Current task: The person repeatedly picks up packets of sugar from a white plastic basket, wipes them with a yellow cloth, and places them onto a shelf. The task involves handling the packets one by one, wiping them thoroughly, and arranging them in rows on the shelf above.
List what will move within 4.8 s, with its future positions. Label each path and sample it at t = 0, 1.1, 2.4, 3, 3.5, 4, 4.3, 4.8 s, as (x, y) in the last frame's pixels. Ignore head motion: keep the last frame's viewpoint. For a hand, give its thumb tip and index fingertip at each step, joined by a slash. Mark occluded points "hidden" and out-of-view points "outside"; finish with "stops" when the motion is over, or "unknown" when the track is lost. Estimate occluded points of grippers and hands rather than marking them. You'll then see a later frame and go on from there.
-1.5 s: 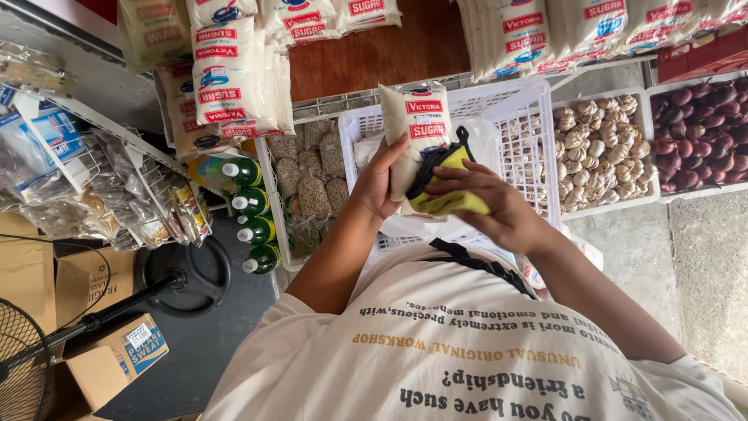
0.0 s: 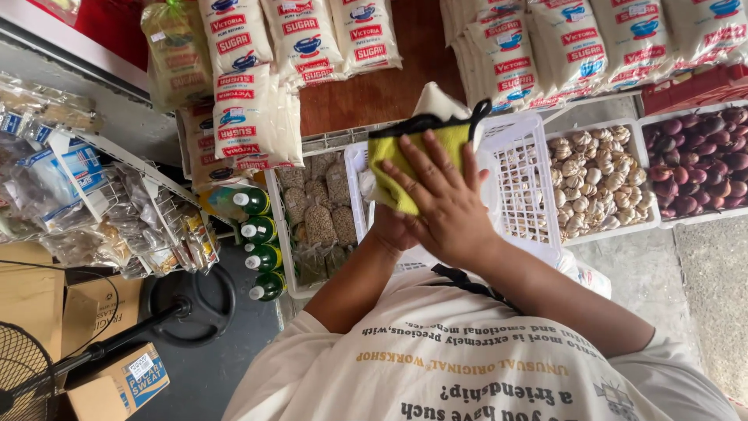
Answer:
yellow cloth with black trim: (418, 158) (457, 237) (439, 142) (384, 15) (382, 34) (388, 45) (401, 132) (440, 205)
Victoria sugar packet: (435, 134) (424, 169) (404, 112) (351, 15) (352, 24) (364, 30) stops
left hand: (384, 154)/(444, 136) (407, 180)/(403, 136) (377, 132)/(378, 124) (350, 39)/(353, 42) (323, 50)/(339, 56) (350, 90)/(355, 85) (395, 146)/(393, 133) (417, 197)/(426, 204)
right hand: (400, 217)/(385, 164) (461, 156)/(416, 169) (435, 67)/(417, 85) outside outside outside (417, 82)/(413, 95) (442, 193)/(438, 188)

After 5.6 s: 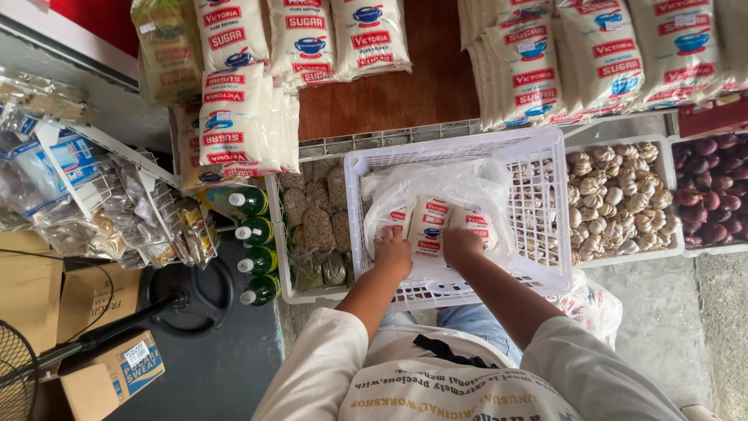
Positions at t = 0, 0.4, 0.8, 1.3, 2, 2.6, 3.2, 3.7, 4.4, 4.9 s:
yellow cloth with black trim: (465, 233) (474, 233) (479, 223) (451, 239) (431, 174) (379, 267) (501, 258) (507, 280) (550, 246) (458, 257)
Victoria sugar packet: (431, 226) (431, 226) (432, 226) (422, 218) (410, 223) (387, 210) (428, 213) (449, 245) (455, 266) (435, 274)
left hand: (407, 260)/(405, 249) (404, 263)/(408, 253) (412, 275)/(416, 242) (409, 240)/(404, 214) (353, 198)/(410, 200) (330, 199)/(393, 200) (402, 204)/(439, 196) (426, 236)/(461, 234) (407, 268)/(439, 245) (400, 260)/(432, 246)
right hand: (449, 245)/(449, 239) (451, 251)/(450, 243) (453, 245)/(449, 242) (440, 222)/(442, 213) (447, 175)/(452, 138) (375, 298)/(361, 283) (488, 270)/(504, 255) (494, 289)/(495, 259) (528, 245)/(534, 226) (451, 270)/(454, 245)

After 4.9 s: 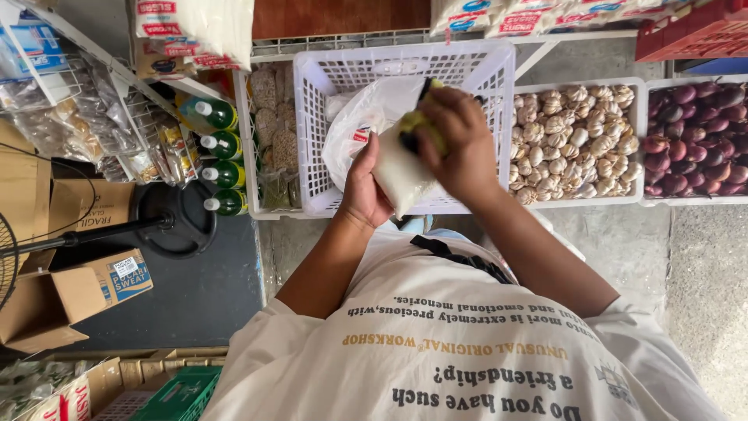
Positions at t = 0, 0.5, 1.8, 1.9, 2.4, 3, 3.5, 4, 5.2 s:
yellow cloth with black trim: (423, 126) (450, 117) (370, 23) (366, 4) outside outside outside outside (421, 170)
Victoria sugar packet: (406, 164) (389, 121) (347, 22) (340, 9) outside outside outside outside outside
left hand: (368, 136)/(405, 131) (335, 110)/(374, 101) (295, 29)/(302, 17) (289, 9)/outside outside outside outside outside (379, 163)/(384, 156)
right hand: (415, 142)/(420, 110) (450, 95)/(456, 108) outside outside outside outside outside outside (418, 150)/(409, 159)

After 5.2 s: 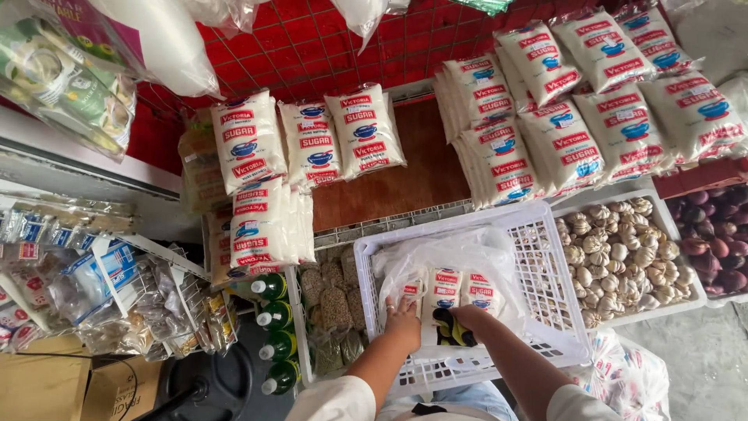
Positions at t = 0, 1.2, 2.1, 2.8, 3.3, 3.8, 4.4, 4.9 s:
yellow cloth with black trim: (452, 327) (445, 336) (444, 337) (463, 341) (488, 322) (423, 306) (478, 310) (482, 333)
Victoria sugar packet: (444, 292) (444, 292) (438, 298) (440, 298) (423, 308) (428, 318) (435, 309) (451, 301)
left hand: (413, 330)/(415, 320) (397, 353)/(409, 332) (395, 354)/(411, 329) (415, 301)/(420, 303) (406, 320)/(417, 292) (416, 332)/(422, 289) (414, 330)/(428, 291) (427, 329)/(426, 281)
right hand: (445, 308)/(438, 318) (437, 317)/(436, 324) (430, 317)/(434, 326) (463, 312)/(449, 327) (491, 291)/(479, 284) (413, 322)/(404, 299) (483, 273)/(451, 269) (466, 303)/(459, 284)

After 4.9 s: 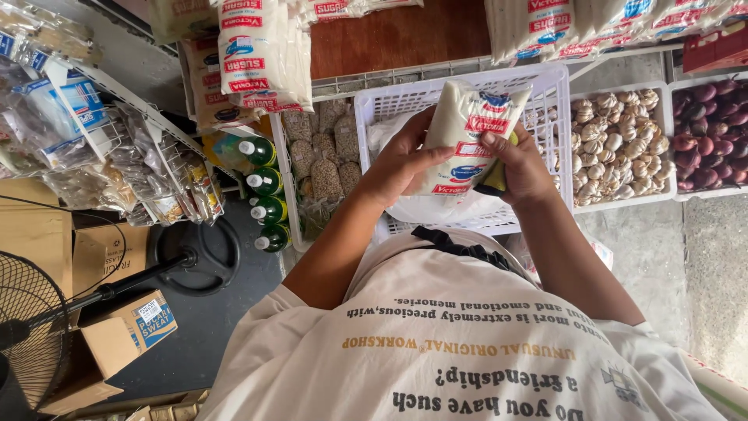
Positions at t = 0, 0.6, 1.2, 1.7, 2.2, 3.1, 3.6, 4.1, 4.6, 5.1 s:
yellow cloth with black trim: (497, 171) (507, 158) (417, 153) (493, 66) (533, 128) (475, 191) (481, 197) (472, 181) (431, 39) outside
Victoria sugar packet: (470, 138) (481, 117) (464, 113) (446, 134) (431, 121) (468, 110) (459, 131) (451, 123) outside outside
left hand: (450, 150)/(449, 108) (465, 150)/(451, 94) (400, 113)/(446, 113) (390, 117)/(448, 112) (378, 111)/(454, 103) (451, 138)/(440, 88) (428, 151)/(408, 107) (437, 148)/(423, 106) (346, 44)/(349, 47) outside
right hand: (488, 136)/(481, 120) (490, 124)/(501, 95) (404, 193)/(391, 160) (499, 61)/(498, 41) (561, 76)/(535, 101) (467, 144)/(449, 134) (465, 176)/(454, 149) (461, 137)/(448, 114) outside outside

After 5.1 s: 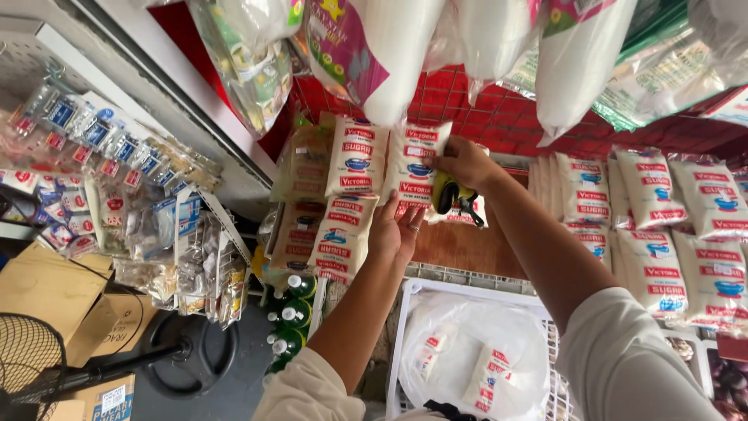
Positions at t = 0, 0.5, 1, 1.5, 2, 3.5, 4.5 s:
yellow cloth with black trim: (453, 196) (452, 191) (454, 219) (492, 386) outside (459, 410) outside
Victoria sugar packet: (429, 353) (429, 353) (429, 353) (432, 359) (433, 364) (446, 367) (474, 395)
left hand: (395, 193)/(397, 196) (392, 191)/(397, 196) (395, 230)/(401, 225) (453, 345)/(462, 354) (436, 366)/(431, 361) (431, 354)/(418, 352) (453, 367)/(475, 367)
right hand: (425, 162)/(425, 154) (421, 155)/(428, 142) (456, 181)/(462, 172) (479, 352)/(474, 354) (444, 396)/(446, 387) (446, 379)/(448, 385) (537, 401)/(527, 399)

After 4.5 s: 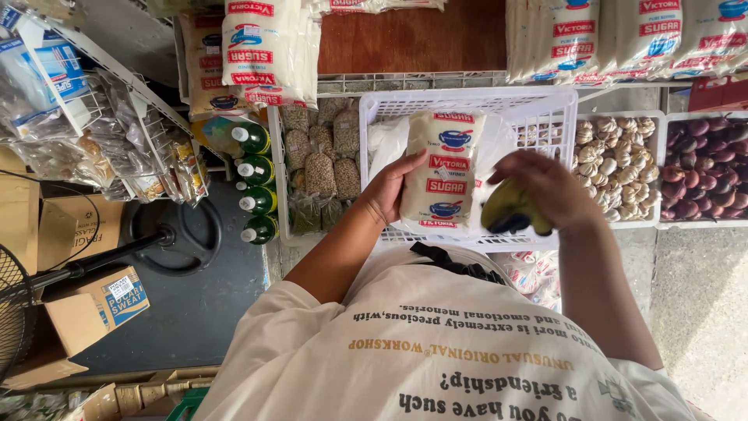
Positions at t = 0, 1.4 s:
yellow cloth with black trim: (514, 208) (428, 159)
Victoria sugar packet: (444, 170) (438, 129)
left hand: (421, 152)/(445, 151) (356, 105)/(435, 109)
right hand: (510, 167)/(500, 169) (421, 199)/(407, 169)

